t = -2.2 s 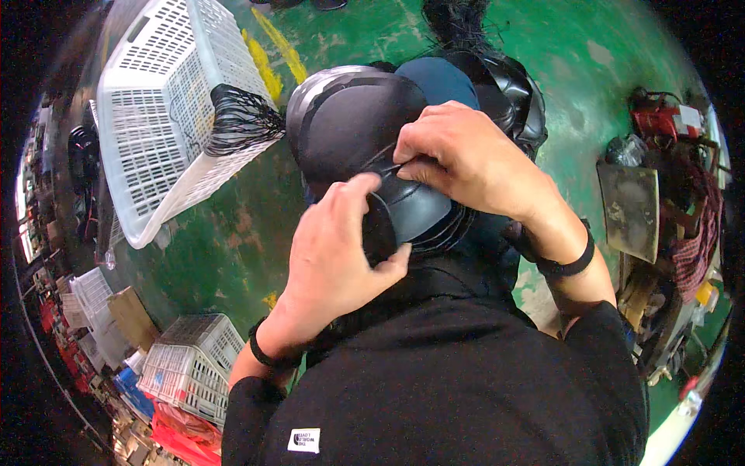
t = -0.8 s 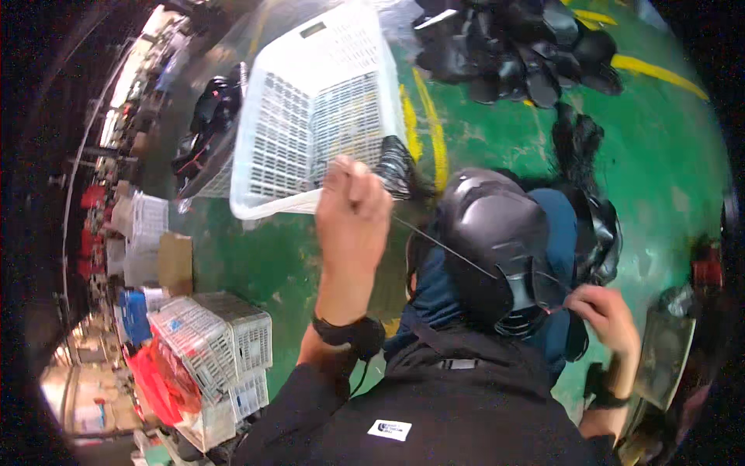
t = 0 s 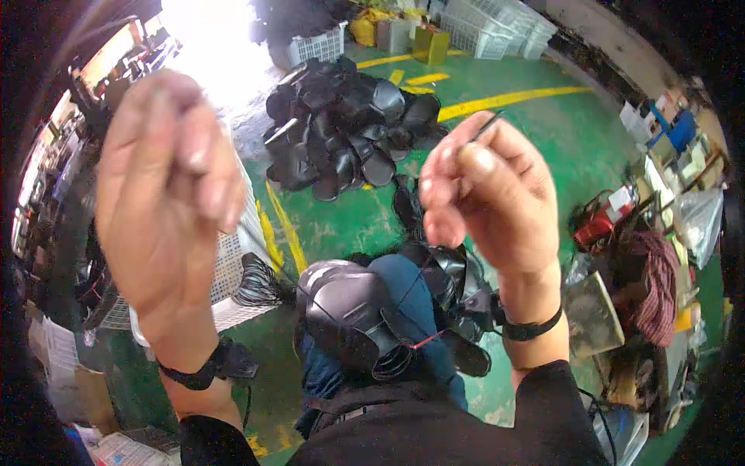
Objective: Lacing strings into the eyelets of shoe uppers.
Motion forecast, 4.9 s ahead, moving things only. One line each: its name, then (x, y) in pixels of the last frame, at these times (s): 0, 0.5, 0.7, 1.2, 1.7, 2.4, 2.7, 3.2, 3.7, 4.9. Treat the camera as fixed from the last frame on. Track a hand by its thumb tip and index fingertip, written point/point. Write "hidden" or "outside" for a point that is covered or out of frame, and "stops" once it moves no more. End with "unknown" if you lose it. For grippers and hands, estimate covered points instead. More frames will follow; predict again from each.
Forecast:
black leather shoe upper: (355, 312) (351, 304) (349, 307) (348, 306) (347, 303) (361, 289) (359, 297) (364, 295) (372, 301) (364, 286)
thin black shoelace: (390, 315) (373, 310) (365, 332) (357, 337) (347, 335) (378, 314) (391, 321) (406, 318) (386, 319) (413, 315)
left hand: (138, 116)/(185, 87) (383, 362)/(355, 349) (360, 363)/(348, 346) (356, 362)/(346, 332) (331, 334)/(331, 331) (360, 311)/(373, 300) (392, 324)/(404, 297) (400, 326)/(410, 294) (359, 296)/(358, 291) (401, 329)/(398, 309)
right hand: (484, 143)/(463, 160) (388, 300)/(387, 300) (375, 334)/(379, 329) (369, 340)/(370, 335) (364, 329)/(367, 323) (398, 329)/(402, 316) (408, 315)/(405, 325) (409, 319)/(406, 324) (436, 289)/(436, 291) (425, 300)/(421, 306)

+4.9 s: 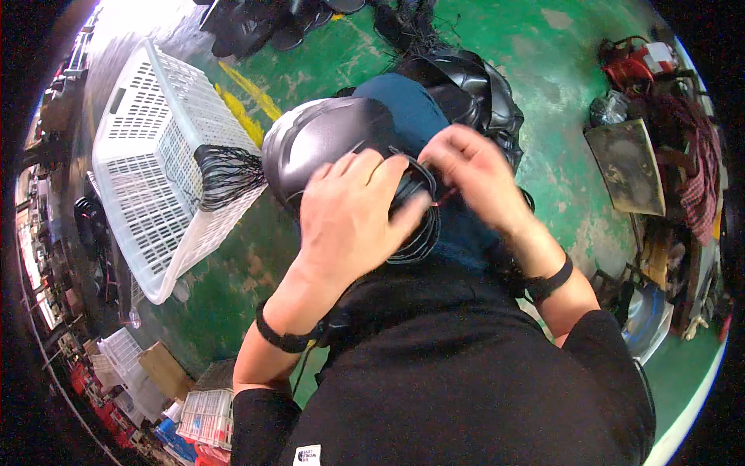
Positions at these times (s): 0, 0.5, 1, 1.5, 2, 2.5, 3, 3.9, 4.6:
black leather shoe upper: (338, 146) (334, 178) (327, 176) (327, 177) (342, 176) (333, 153) stops
thin black shoelace: (426, 172) (355, 206) (348, 202) (355, 216) (347, 232) (347, 213) (407, 162) outside (420, 189)
left hand: (410, 198)/(401, 169) (344, 234)/(336, 223) (343, 247)/(340, 226) (304, 237)/(308, 232) (192, 267)/(201, 258) (183, 219)/(220, 203) (339, 45)/(377, 20) (431, 36)/outside (405, 202)/(409, 197)
right hand: (440, 147)/(435, 157) (396, 207)/(394, 198) (371, 230)/(369, 221) (401, 193)/(388, 159) (426, 196)/(401, 153) (504, 48)/(446, 8) outside (429, 40)/(405, 63) (473, 126)/(454, 126)

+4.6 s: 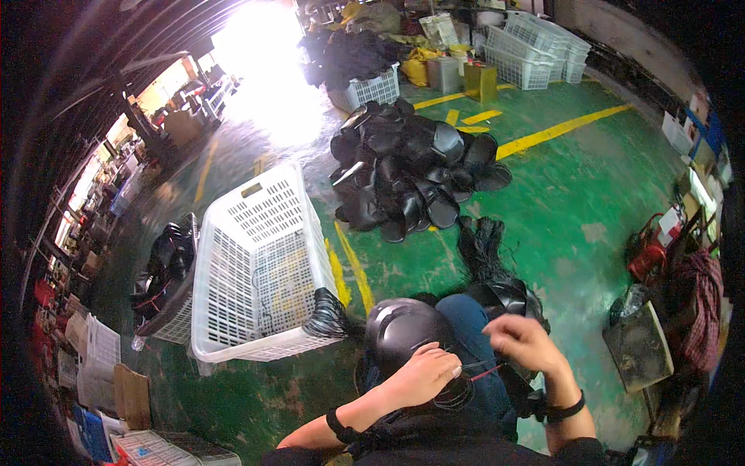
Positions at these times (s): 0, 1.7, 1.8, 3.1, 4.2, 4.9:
black leather shoe upper: (410, 338) (410, 338) (410, 338) (410, 338) (410, 338) (427, 360)
thin black shoelace: (468, 365) (449, 365) (450, 368) (446, 358) (471, 361) (460, 358)
left hand: (456, 373)/(459, 371) (443, 364)/(441, 373) (442, 364)/(440, 373) (441, 370)/(444, 369) (439, 368)/(450, 354) (398, 374)/(399, 360)
right hand: (504, 331)/(495, 331) (462, 377)/(465, 372) (465, 372)/(467, 368) (455, 369)/(461, 365) (489, 350)/(490, 351) (462, 401)/(477, 405)

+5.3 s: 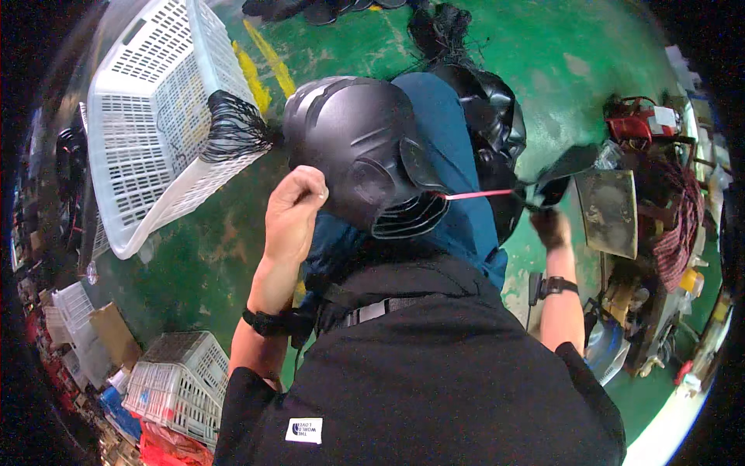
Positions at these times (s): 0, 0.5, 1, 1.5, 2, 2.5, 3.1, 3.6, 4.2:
black leather shoe upper: (559, 177) (511, 164) hidden hidden hidden hidden hidden hidden hidden
black leather shoe upper: (367, 157) (367, 157) (367, 157) (367, 157) (378, 138) (375, 137) (376, 133) (370, 133) (356, 163)
thin black shoelace: hidden hidden (214, 116) (443, 146) (424, 148) (414, 154) (412, 151) (398, 162) (369, 181)
left hand: (327, 197)/(320, 194) (209, 140)/(206, 134) (208, 110)/(206, 107) (312, 166)/(313, 156) (394, 180)/(389, 154) (388, 185)/(390, 159) (410, 170)/(405, 154) (386, 170)/(383, 170) (361, 222)/(343, 182)
right hand: (540, 209)/(536, 210) (572, 154)/(566, 153) (491, 113)/(492, 74) (565, 154)/(562, 157) (434, 154)/(432, 158) (427, 160)/(425, 157) (424, 154)/(425, 153) (412, 173)/(409, 154) (388, 180)/(387, 176)

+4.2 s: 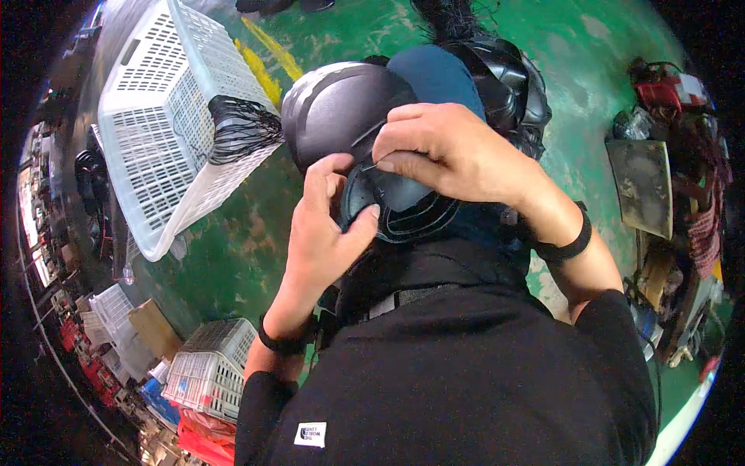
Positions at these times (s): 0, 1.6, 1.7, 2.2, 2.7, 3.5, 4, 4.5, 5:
black leather shoe upper: (361, 146) (369, 145) (369, 145) (369, 145) (361, 137) (353, 131) (376, 137) (371, 121) (373, 119)
thin black shoelace: (370, 167) (341, 156) (360, 165) (277, 283) (391, 167) (368, 161) (364, 173) (426, 151) (436, 151)
left hand: (371, 208)/(349, 167) (47, 225)/(59, 241) unknown
right hand: (391, 164)/(391, 159) (668, 125)/(657, 127) unknown

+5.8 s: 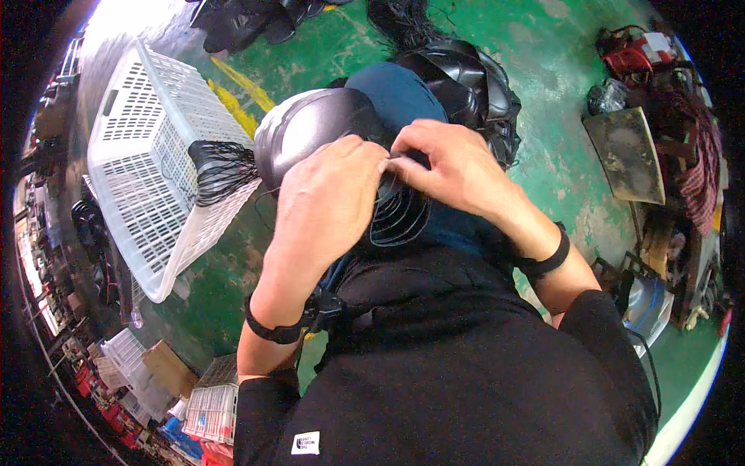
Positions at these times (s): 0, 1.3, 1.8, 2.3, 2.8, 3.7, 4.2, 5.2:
black leather shoe upper: (332, 137) (332, 158) (321, 160) (311, 162) (332, 164) (292, 150) stops
thin black shoelace: (388, 163) (419, 162) (339, 191) (340, 201) (322, 215) (289, 41) (369, 32) (392, 158)
left hand: (375, 162)/(376, 157) (345, 209)/(327, 191) (334, 218)/(330, 201) (311, 206)/(314, 202) (155, 264)/(165, 258) (277, 17)/(311, 40) (412, 175)/(407, 165) (370, 181)/(369, 177)
right hand: (394, 161)/(409, 150) (558, 85)/(549, 86) (361, 204)/(356, 195) (368, 186)/(362, 164) (415, 183)/(391, 139) unknown

